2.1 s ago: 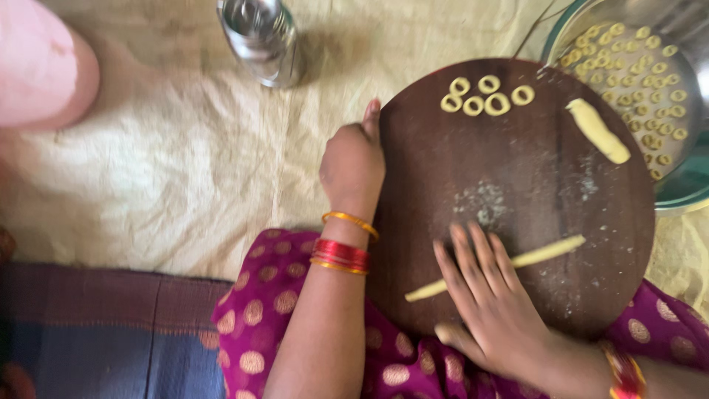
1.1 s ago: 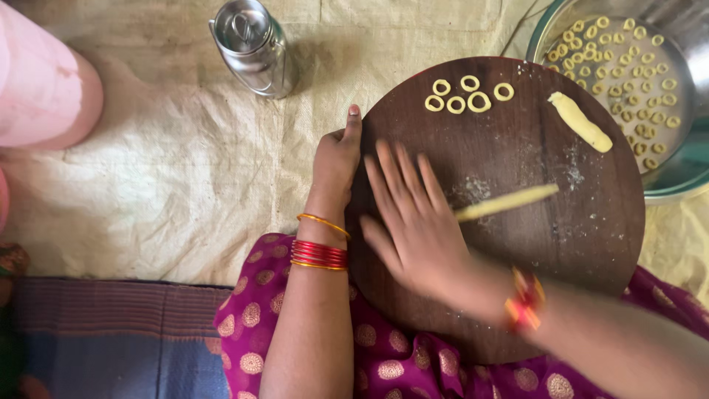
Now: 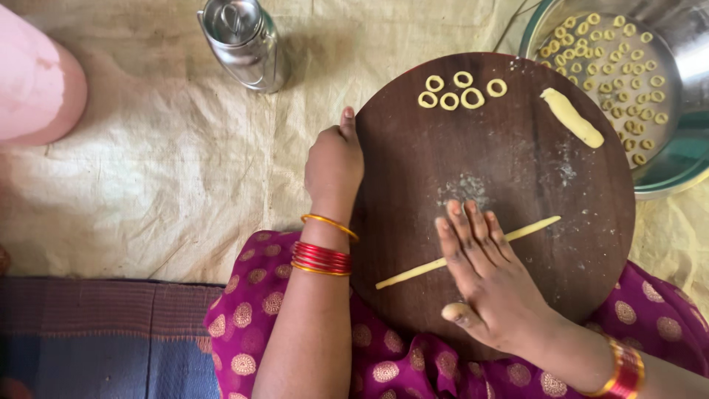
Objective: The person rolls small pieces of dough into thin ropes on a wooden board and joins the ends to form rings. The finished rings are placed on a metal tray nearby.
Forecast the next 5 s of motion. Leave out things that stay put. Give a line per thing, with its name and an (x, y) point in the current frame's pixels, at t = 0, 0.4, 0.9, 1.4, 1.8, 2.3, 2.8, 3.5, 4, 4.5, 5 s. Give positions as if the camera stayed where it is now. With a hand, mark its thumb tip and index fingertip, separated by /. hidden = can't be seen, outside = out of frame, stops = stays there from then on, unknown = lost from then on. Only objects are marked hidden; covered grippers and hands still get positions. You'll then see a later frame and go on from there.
long thin dough rope: (465, 254) (445, 192) (449, 198) (475, 266) (457, 196) (466, 197) (472, 265) (473, 269) (475, 278) (463, 247) (460, 200)
left hand: (349, 113)/(349, 148) (352, 109)/(351, 148) (352, 108)/(351, 148) (351, 110)/(348, 154) (348, 107)/(346, 151) (352, 109)/(347, 152) (350, 112)/(347, 154) (350, 110)/(348, 153) (371, 117)/(347, 142) (396, 124)/(360, 95) (405, 126)/(374, 95)
right hand: (436, 321)/(435, 226) (385, 156)/(399, 85) (393, 167)/(411, 94) (479, 303)/(480, 226) (436, 157)/(453, 86) (454, 157)/(460, 96) (513, 279)/(512, 207) (516, 254)/(515, 191) (514, 279)/(509, 215) (500, 241)/(503, 177) (491, 169)/(497, 97)

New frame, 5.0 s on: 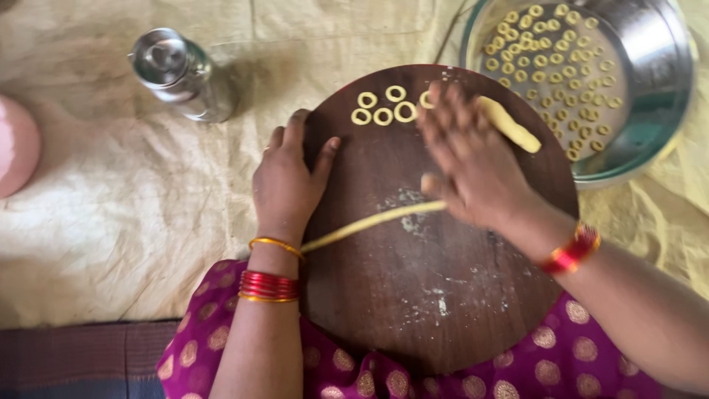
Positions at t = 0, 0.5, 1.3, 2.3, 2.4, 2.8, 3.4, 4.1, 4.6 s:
long thin dough rope: (399, 212) (437, 303) (447, 306) (441, 271) (441, 269) (440, 263) (423, 235) (421, 194) (429, 229)
right hand: (424, 178)/(425, 104) (470, 290)/(468, 211) (419, 339)/(413, 309) (519, 291)/(514, 258) (524, 280)/(521, 261) (530, 261)/(527, 240) (448, 205)/(453, 147) (440, 172)/(438, 111) (447, 217)/(458, 152)

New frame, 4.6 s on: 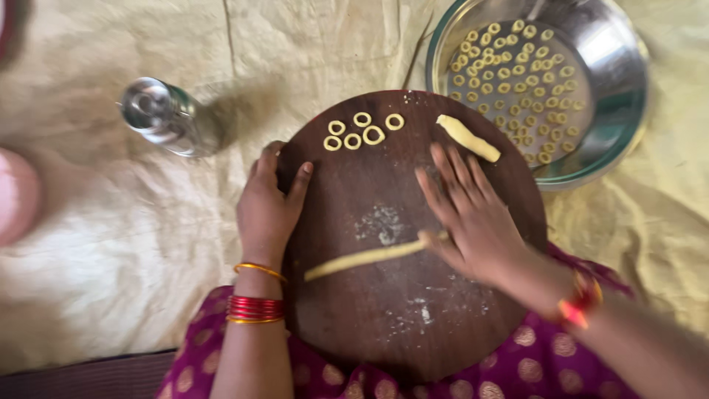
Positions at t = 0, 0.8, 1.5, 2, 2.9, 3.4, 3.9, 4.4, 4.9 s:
long thin dough rope: (404, 249) (388, 257) (388, 237) (401, 273) (397, 232) (404, 252) (406, 282) (382, 246) (389, 228)
left hand: (309, 168)/(281, 147) (307, 167)/(278, 147) (307, 168)/(277, 148) (308, 166)/(278, 146) (287, 161)/(288, 178) (286, 160)/(291, 178) (285, 161)/(295, 183) (283, 165)/(296, 174) (283, 172)/(295, 169)
right hand: (421, 237)/(424, 172) (364, 265)/(366, 190) (346, 219)/(351, 157) (369, 305)/(370, 234) (314, 233)/(324, 161) (327, 282)/(329, 208) (349, 370)/(343, 279) (273, 275)/(282, 189) (264, 238)/(278, 158)

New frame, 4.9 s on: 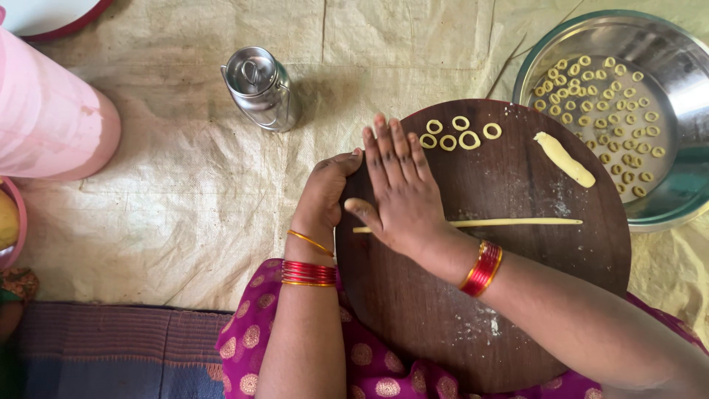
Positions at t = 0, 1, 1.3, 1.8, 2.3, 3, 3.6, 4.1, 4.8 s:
long thin dough rope: (468, 223) (479, 292) (467, 230) (478, 285) (473, 259) (478, 274) (465, 283) (464, 284) (478, 272)
right hand: (344, 210)/(369, 139) (348, 376)/(356, 280) (327, 225)/(353, 145) (402, 366)/(414, 269) (385, 300)/(403, 218) (410, 337)/(419, 250) (566, 297)/(565, 278) (582, 279)/(568, 265) (598, 248)/(598, 233)

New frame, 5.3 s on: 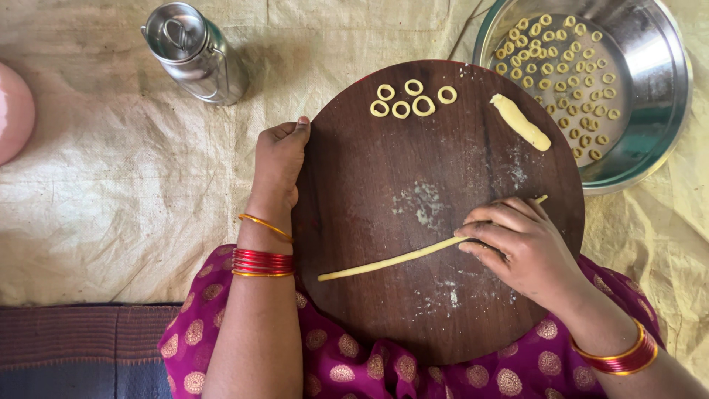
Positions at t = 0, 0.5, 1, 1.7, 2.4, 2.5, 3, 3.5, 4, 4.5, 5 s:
long thin dough rope: (435, 247) (419, 257) (394, 264) (394, 264) (402, 264) (414, 263) (428, 259) (453, 255) (442, 217) (452, 264) (452, 266)
short thin dough strip: hidden (507, 222) (507, 186) (506, 134) stops
left hand: (308, 117)/(314, 139) (307, 118)/(315, 138) (307, 116)/(315, 139) (309, 116)/(316, 141) (309, 117)/(315, 141) (308, 117)/(312, 144) (307, 117)/(313, 141) (306, 118)/(310, 143) (301, 115)/(299, 146) stops
right hand: (465, 251)/(464, 234) (470, 257)/(461, 247) (489, 256)/(465, 241) (556, 161)/(546, 150) (466, 266)/(465, 251) (476, 264)/(476, 251) (485, 262)/(488, 245) (517, 257)/(527, 232) (430, 179)/(441, 108) (453, 284)/(454, 209) (457, 294)/(467, 214)

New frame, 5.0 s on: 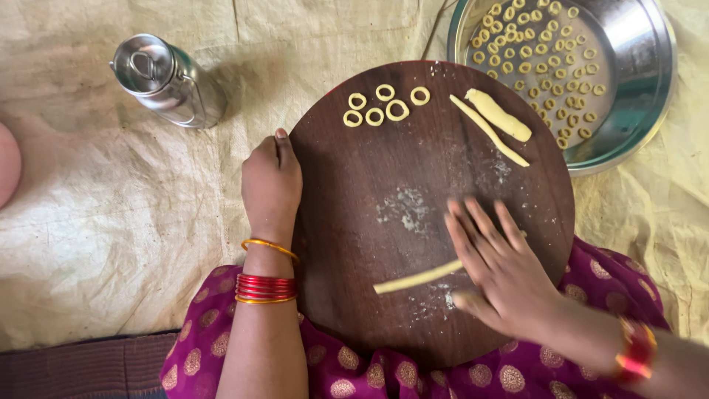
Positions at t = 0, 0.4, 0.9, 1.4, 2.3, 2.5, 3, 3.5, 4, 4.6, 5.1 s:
long thin dough rope: (445, 269) (421, 202) (431, 224) (456, 267) (448, 257) (425, 198) (445, 277) (442, 249) (437, 208) (435, 232) (441, 269)
left hand: (281, 131)/(285, 161) (277, 128)/(281, 156) (282, 130)/(286, 158) (281, 129)/(287, 158) (283, 131)/(293, 161) (283, 131)/(292, 159) (288, 131)/(295, 153) (289, 129)/(300, 151) stops
right hand: (452, 297)/(454, 216) (399, 174)/(397, 103) (429, 196)/(424, 133) (497, 295)/(489, 211) (409, 289)/(410, 213) (369, 171)/(383, 95) (409, 348)/(409, 261) (360, 284)/(371, 207) (324, 194)/(345, 114) (327, 246)/(329, 183) (341, 329)/(339, 260)

